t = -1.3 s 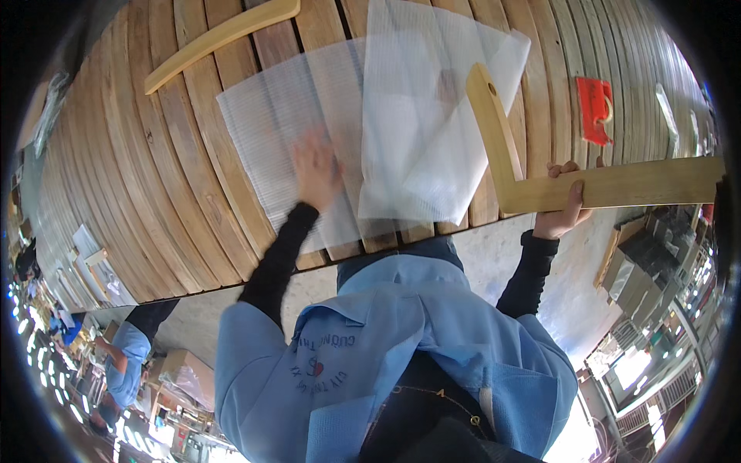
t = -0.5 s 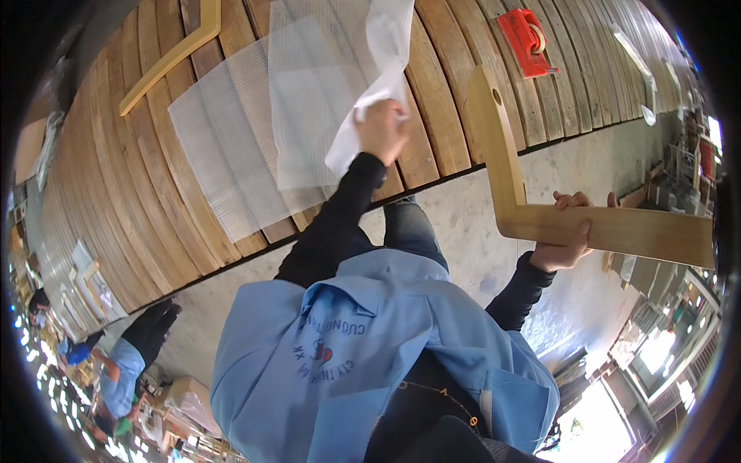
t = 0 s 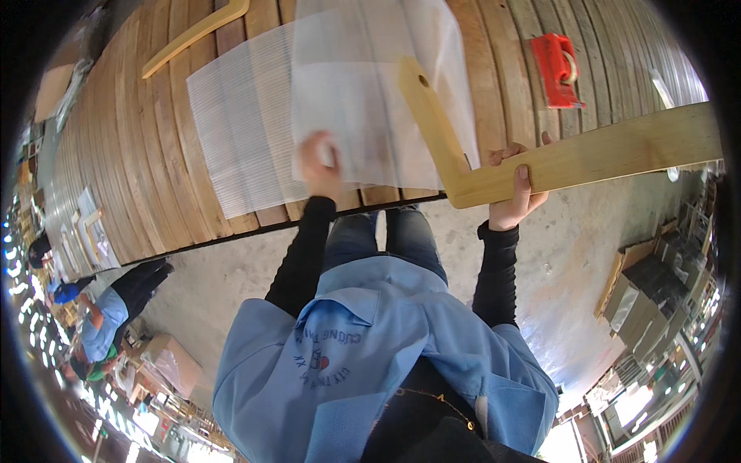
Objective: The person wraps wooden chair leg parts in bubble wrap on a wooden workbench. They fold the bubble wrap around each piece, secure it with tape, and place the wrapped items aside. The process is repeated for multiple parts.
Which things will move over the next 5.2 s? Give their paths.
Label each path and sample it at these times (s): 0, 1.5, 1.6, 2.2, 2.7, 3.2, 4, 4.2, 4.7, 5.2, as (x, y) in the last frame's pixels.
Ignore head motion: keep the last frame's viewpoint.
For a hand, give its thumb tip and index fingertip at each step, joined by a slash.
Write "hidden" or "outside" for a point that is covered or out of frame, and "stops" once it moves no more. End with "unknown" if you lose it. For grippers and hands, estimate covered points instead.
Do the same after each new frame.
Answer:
L-shaped wooden chair leg: (515, 176) (478, 128) (479, 127) (484, 168) (491, 186) (515, 203) (496, 176) (486, 181) (451, 184) (447, 180)
translucent white wrap sheet: (249, 125) (321, 143) (338, 135) (335, 146) (308, 101) (267, 112) (309, 25) (317, 32) (301, 18) (290, 88)
translucent white wrap sheet: (376, 93) (346, 64) stops
left hand: (333, 145)/(328, 133) (292, 142)/(308, 124) (272, 118)/(303, 100) (293, 78)/(292, 68) (276, 155)/(278, 145) (235, 33)/(259, 27) (339, 85)/(345, 60) (329, 85)/(330, 76) (302, 58)/(313, 48) (268, 150)/(276, 139)
right hand: (519, 166)/(545, 135) (511, 121)/(512, 117) (505, 117)/(515, 111) (508, 157)/(539, 147) (526, 181)/(563, 170) (550, 207)/(591, 199) (546, 181)/(588, 175) (533, 188)/(577, 176) (460, 168)/(500, 164) (455, 164)/(487, 155)

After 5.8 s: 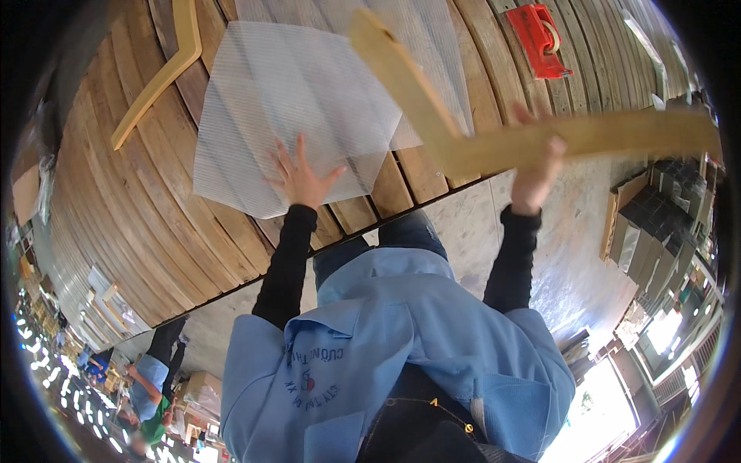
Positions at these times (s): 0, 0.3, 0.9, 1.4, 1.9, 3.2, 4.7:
L-shaped wooden chair leg: (504, 148) (384, 95) (386, 108) (398, 113) (397, 96) (323, 119) (315, 113)
translucent white wrap sheet: (295, 116) (296, 134) (296, 134) (297, 147) (296, 157) (257, 192) (261, 212)
translucent white wrap sheet: (411, 46) (411, 46) (411, 46) (411, 46) (411, 46) (329, 85) (331, 80)
left hand: (345, 170)/(302, 132) (350, 202)/(307, 165) (340, 129)/(323, 102) (333, 80)/(331, 73) (310, 135)/(317, 128) (264, 181)/(280, 151) (280, 195)/(284, 163)
right hand: (560, 139)/(548, 107) (405, 67)/(400, 60) (395, 62)/(447, 60) (399, 67)/(436, 64) (377, 135)/(372, 124) (402, 104)/(413, 80) (338, 112)/(351, 85)

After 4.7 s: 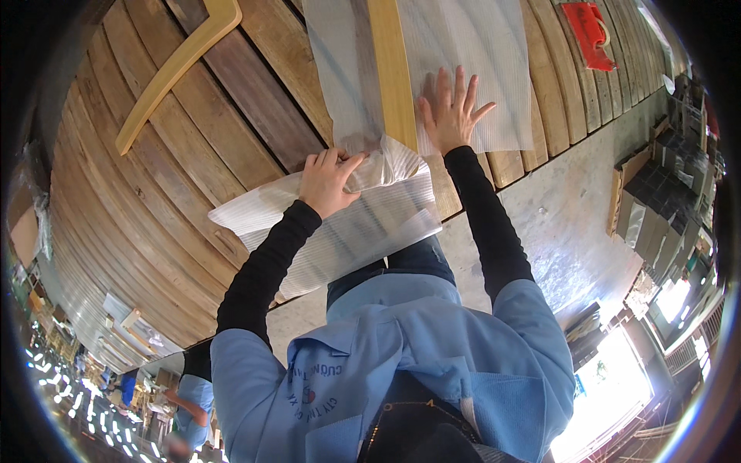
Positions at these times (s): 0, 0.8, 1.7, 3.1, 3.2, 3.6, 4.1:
L-shaped wooden chair leg: (397, 98) (384, 107) (370, 69) (399, 93) (397, 97) (356, 87) (356, 87)
L-shaped wooden chair leg: (197, 44) (197, 44) (197, 44) (197, 44) (197, 44) (197, 44) (178, 66)
translucent white wrap sheet: (336, 214) (315, 210) (306, 200) (289, 205) (291, 200) (283, 194) (283, 194)
translucent white wrap sheet: (423, 64) (426, 75) (419, 54) (479, 51) (486, 39) (434, 57) (437, 131)
left hand: (356, 193)/(363, 156) (336, 183)/(347, 146) (341, 167)/(332, 129) (398, 158)/(395, 128) (400, 156)/(397, 125) (404, 164)/(399, 132) (421, 182)/(407, 147)
right hand: (422, 99)/(437, 70) (406, 116)/(413, 86) (335, 71)/(349, 73) (398, 51)/(415, 34) (362, 34)/(371, 5) outside (196, 65)/(175, 42)

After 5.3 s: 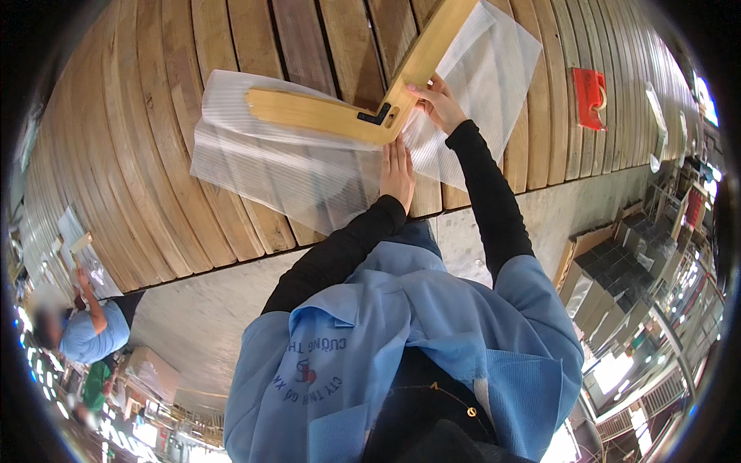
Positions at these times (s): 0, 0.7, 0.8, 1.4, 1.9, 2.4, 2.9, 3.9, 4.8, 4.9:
L-shaped wooden chair leg: (376, 125) (376, 125) (376, 125) (376, 125) (376, 125) (376, 125) (416, 61) (433, 95) (418, 78) (414, 79)
L-shaped wooden chair leg: (399, 102) (397, 125) (402, 116) (419, 90) (416, 104) (409, 96) (423, 95) (442, 102) (416, 97) (410, 100)
translucent white wrap sheet: (289, 150) (291, 153) (289, 155) (335, 119) (316, 105) (294, 95) (302, 94) (326, 227) (278, 202) (274, 191)
left hand: (405, 170)/(405, 146) (309, 162)/(293, 161) (298, 171)/(283, 174) (315, 101)/(297, 107) (338, 59)/(326, 47) (168, 72)/(158, 58) (318, 105)/(309, 102) (421, 182)/(415, 153) (377, 162)/(344, 154) (370, 156)/(334, 149)
right hand: (410, 84)/(409, 68) (376, 114)/(388, 103) (355, 145)/(364, 128) (430, 113)/(435, 107) (335, 133)/(341, 98) (328, 132)/(334, 97) (341, 135)/(349, 100) (427, 175)/(390, 153) (592, 101)/(594, 104) (607, 116)/(612, 121)

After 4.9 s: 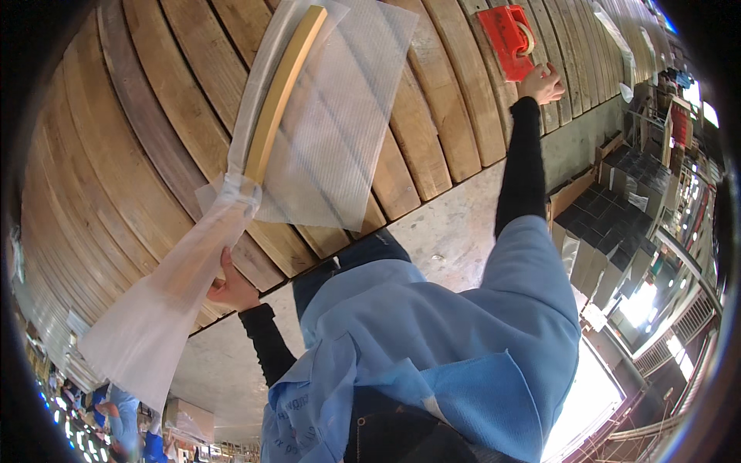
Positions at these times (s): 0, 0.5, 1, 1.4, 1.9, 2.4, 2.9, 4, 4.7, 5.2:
L-shaped wooden chair leg: (240, 148) (239, 151) (239, 150) (236, 160) (250, 140) (265, 123) (263, 130) (249, 120) (264, 99) (279, 103)
L-shaped wooden chair leg: (256, 162) (257, 164) (258, 164) (250, 178) (238, 235) (231, 183) (233, 188) (246, 168) (296, 135) (309, 138)
translucent white wrap sheet: (174, 295) (188, 297) (185, 298) (167, 299) (261, 209) (267, 283) (299, 283) (155, 173) (193, 185) (198, 182)
translucent white wrap sheet: (330, 116) (330, 116) (330, 116) (330, 116) (330, 116) (330, 116) (330, 116) (365, 96) (362, 117) (365, 147)
red tape dispenser: (508, 42) (487, 48) (486, 44) (487, 44) (518, 30) stops
left hand: (226, 246)/(197, 250) (229, 256)/(198, 260) (230, 249)/(199, 250) (230, 240)/(194, 243) (256, 221)/(223, 219) (268, 224)/(244, 218) (278, 226)/(244, 211) (184, 181)/(168, 170) (190, 196)/(198, 177) (211, 182)/(219, 165)
right hand: (540, 65)/(550, 69) (502, 63)/(490, 65) (490, 81)/(484, 74) (452, 97)/(438, 93) (231, 278)/(231, 274) (242, 238)/(254, 233) (259, 238)/(281, 240) (373, 154)/(416, 157) (315, 178)/(311, 146) (302, 206)/(321, 178)

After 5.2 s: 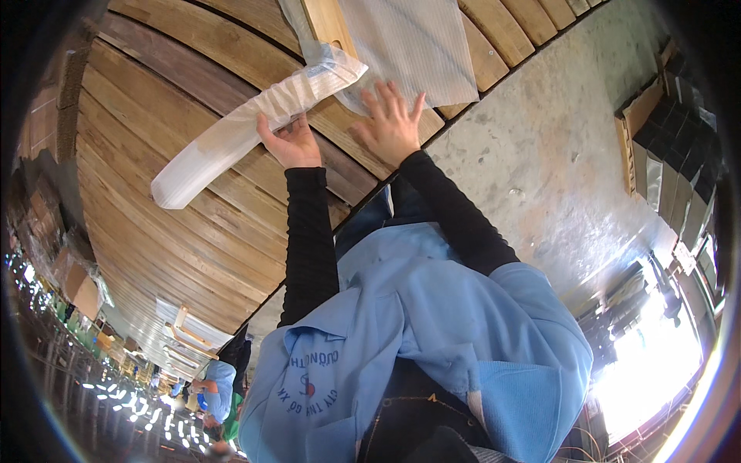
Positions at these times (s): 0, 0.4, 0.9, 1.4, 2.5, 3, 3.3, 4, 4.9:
L-shaped wooden chair leg: (303, 32) (294, 35) (294, 35) (294, 35) (294, 35) (295, 31) (281, 22) (345, 4) outside
L-shaped wooden chair leg: (333, 37) (255, 45) (255, 45) (255, 45) (255, 45) outside outside outside hidden
translucent white wrap sheet: (249, 125) (214, 138) (214, 138) (214, 138) (214, 138) (223, 132) (202, 127) (189, 159) (157, 153)
translucent white wrap sheet: (405, 49) (402, 49) (281, 20) (276, 1) (267, 2) outside outside outside outside
left hand: (258, 116)/(267, 107) (287, 123)/(289, 120) (315, 94)/(302, 70) (317, 20)/(293, 14) (301, 31)/(284, 39) outside/(288, 13) outside (328, 28)/outside (371, 2)/outside
right hand: (361, 122)/(371, 88) (456, 63)/(471, 59) (233, 106)/(231, 81) (294, 10)/(301, 6) outside (300, 14)/outside (288, 23)/outside (375, 14)/outside outside

